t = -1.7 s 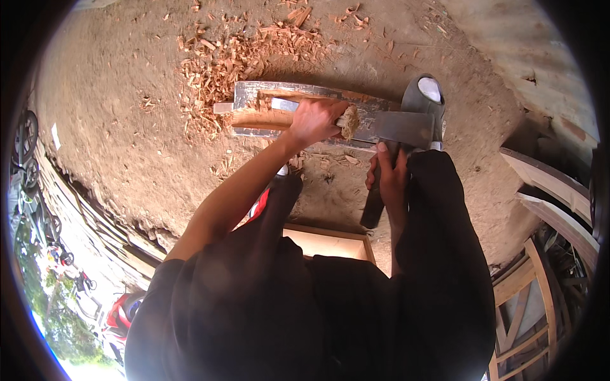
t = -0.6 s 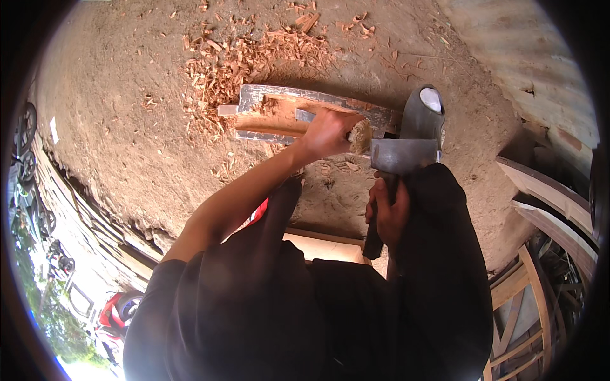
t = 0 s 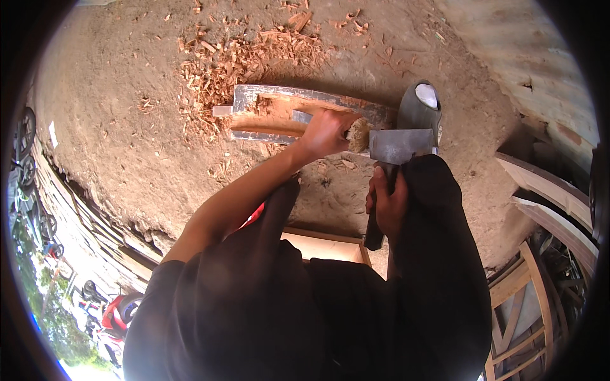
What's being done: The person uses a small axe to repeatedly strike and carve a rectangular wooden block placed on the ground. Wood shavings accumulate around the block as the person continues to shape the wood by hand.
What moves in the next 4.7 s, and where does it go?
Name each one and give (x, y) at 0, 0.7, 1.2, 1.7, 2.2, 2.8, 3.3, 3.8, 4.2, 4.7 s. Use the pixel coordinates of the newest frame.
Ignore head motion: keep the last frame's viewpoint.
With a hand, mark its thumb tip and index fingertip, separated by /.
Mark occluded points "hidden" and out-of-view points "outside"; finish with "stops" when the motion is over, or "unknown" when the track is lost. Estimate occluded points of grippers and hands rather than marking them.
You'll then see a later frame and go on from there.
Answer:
small axe with dark handle: (392, 164) (382, 163) (391, 169) (389, 158) (343, 161) (385, 162) (398, 163) (392, 164) (383, 165) (399, 166)
chisel with frayed wooden handle: (332, 127) (326, 130) (324, 130) (329, 126) (301, 121) (328, 127) stops
left hand: (346, 136)/(360, 118) (345, 138)/(348, 129) (348, 138)/(353, 119) (347, 133)/(355, 116) (353, 138)/(352, 122) (346, 132)/(352, 117) (352, 132)/(356, 117) (348, 132)/(349, 120) (350, 133)/(350, 124) (346, 136)/(348, 125)
right hand: (374, 171)/(373, 173) (369, 168)/(370, 170) (378, 177)/(373, 176) (373, 165)/(372, 169) (328, 180)/(335, 168) (368, 170)/(368, 166) (374, 166)/(374, 165) (373, 167)/(373, 169) (371, 167)/(372, 165) (379, 166)/(377, 167)

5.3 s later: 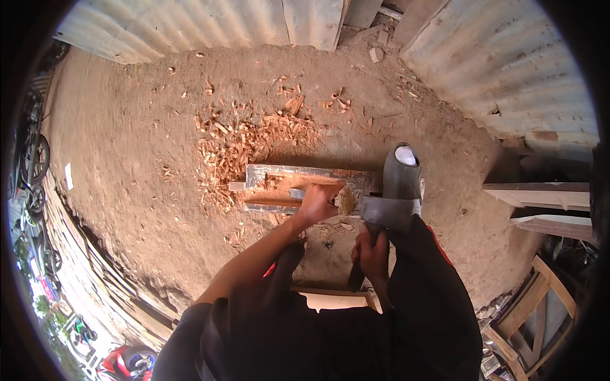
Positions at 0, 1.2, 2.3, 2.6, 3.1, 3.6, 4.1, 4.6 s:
small axe with dark handle: (378, 227) (365, 229) (356, 204) (360, 206) stops
chisel with frayed wooden handle: (324, 197) (303, 204) hidden hidden hidden hidden hidden hidden
left hand: (340, 202)/(343, 189) (320, 212)/(320, 200) unknown
right hand: (363, 230)/(364, 234) (359, 236)/(365, 234) (363, 237)/(364, 232) (365, 240)/(366, 234) (367, 243)/(368, 236) (364, 245)/(366, 238) stops

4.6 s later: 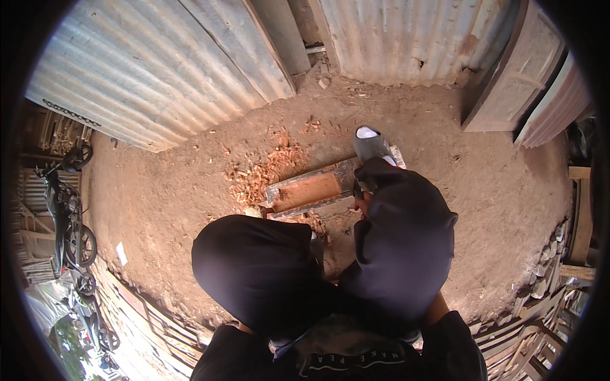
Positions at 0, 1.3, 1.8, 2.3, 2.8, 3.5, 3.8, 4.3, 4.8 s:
chisel with frayed wooden handle: hidden hidden hidden hidden (271, 203) (278, 212) (271, 214) (282, 210) (280, 202)
right hand: (375, 220)/(377, 216) (393, 221)/(394, 215) (385, 217)/(386, 212) (358, 206)/(359, 200) (361, 210)/(361, 204) (361, 209)/(361, 206) (364, 209)/(362, 207) stops

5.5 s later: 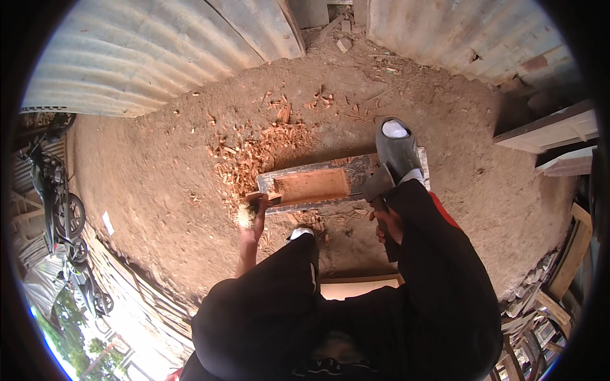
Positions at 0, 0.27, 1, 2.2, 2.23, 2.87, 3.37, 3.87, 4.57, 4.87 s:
chisel with frayed wooden handle: (258, 206) (275, 201) (265, 199) (272, 195) (271, 196) (295, 195) (293, 173) (322, 183) (354, 217) (354, 208)
left hand: (264, 196)/(263, 196) (281, 195)/(280, 193) (267, 194)/(265, 189) (270, 191)/(268, 189) (272, 192)/(269, 190) (306, 196)/(304, 189) (301, 163)/(302, 170) (323, 175)/(322, 178) (357, 221)/(362, 218) (351, 221)/(360, 204)

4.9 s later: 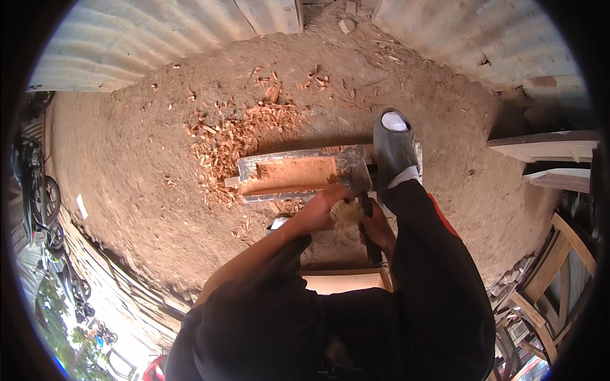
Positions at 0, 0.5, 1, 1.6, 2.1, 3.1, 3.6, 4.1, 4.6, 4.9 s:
small axe with dark handle: (364, 199) (362, 201) (362, 201) (366, 203) (378, 223) (392, 243) (397, 232) (404, 234) (394, 221) (397, 221)
chisel with frayed wooden handle: (344, 202) (304, 179) (337, 198) (337, 213) (345, 207) (355, 198) (356, 190) stops
left hand: (339, 215)/(351, 198) (327, 184)/(323, 176) (348, 212)/(351, 196) (347, 220)/(342, 210) (359, 211)/(351, 204) (376, 205)/(368, 198) (377, 200)/(371, 192) (377, 197)/(371, 188) stops
right hand: (356, 215)/(361, 208) (354, 210)/(356, 211) (354, 210)/(356, 209) (356, 210)/(358, 212) (364, 236)/(366, 226) (375, 256)/(376, 258) (380, 247)/(382, 248) (380, 245)/(383, 246) (375, 237)/(379, 236) (378, 235)/(381, 235)

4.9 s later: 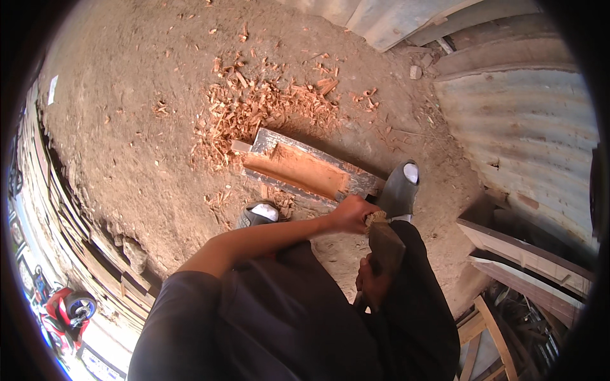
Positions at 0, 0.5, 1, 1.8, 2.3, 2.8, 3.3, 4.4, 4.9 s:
small axe with dark handle: (382, 255) (385, 255) (388, 257) (396, 263) (394, 260) (390, 255) (388, 251) (392, 250) (393, 249)
right hand: (361, 260)/(362, 261) (367, 256)/(368, 258) (369, 257)/(371, 258) (373, 258)/(375, 259) (372, 259)/(373, 258) (373, 257)/(374, 257) (371, 254)/(371, 255) (375, 255)/(374, 255) (377, 251)/(376, 252)

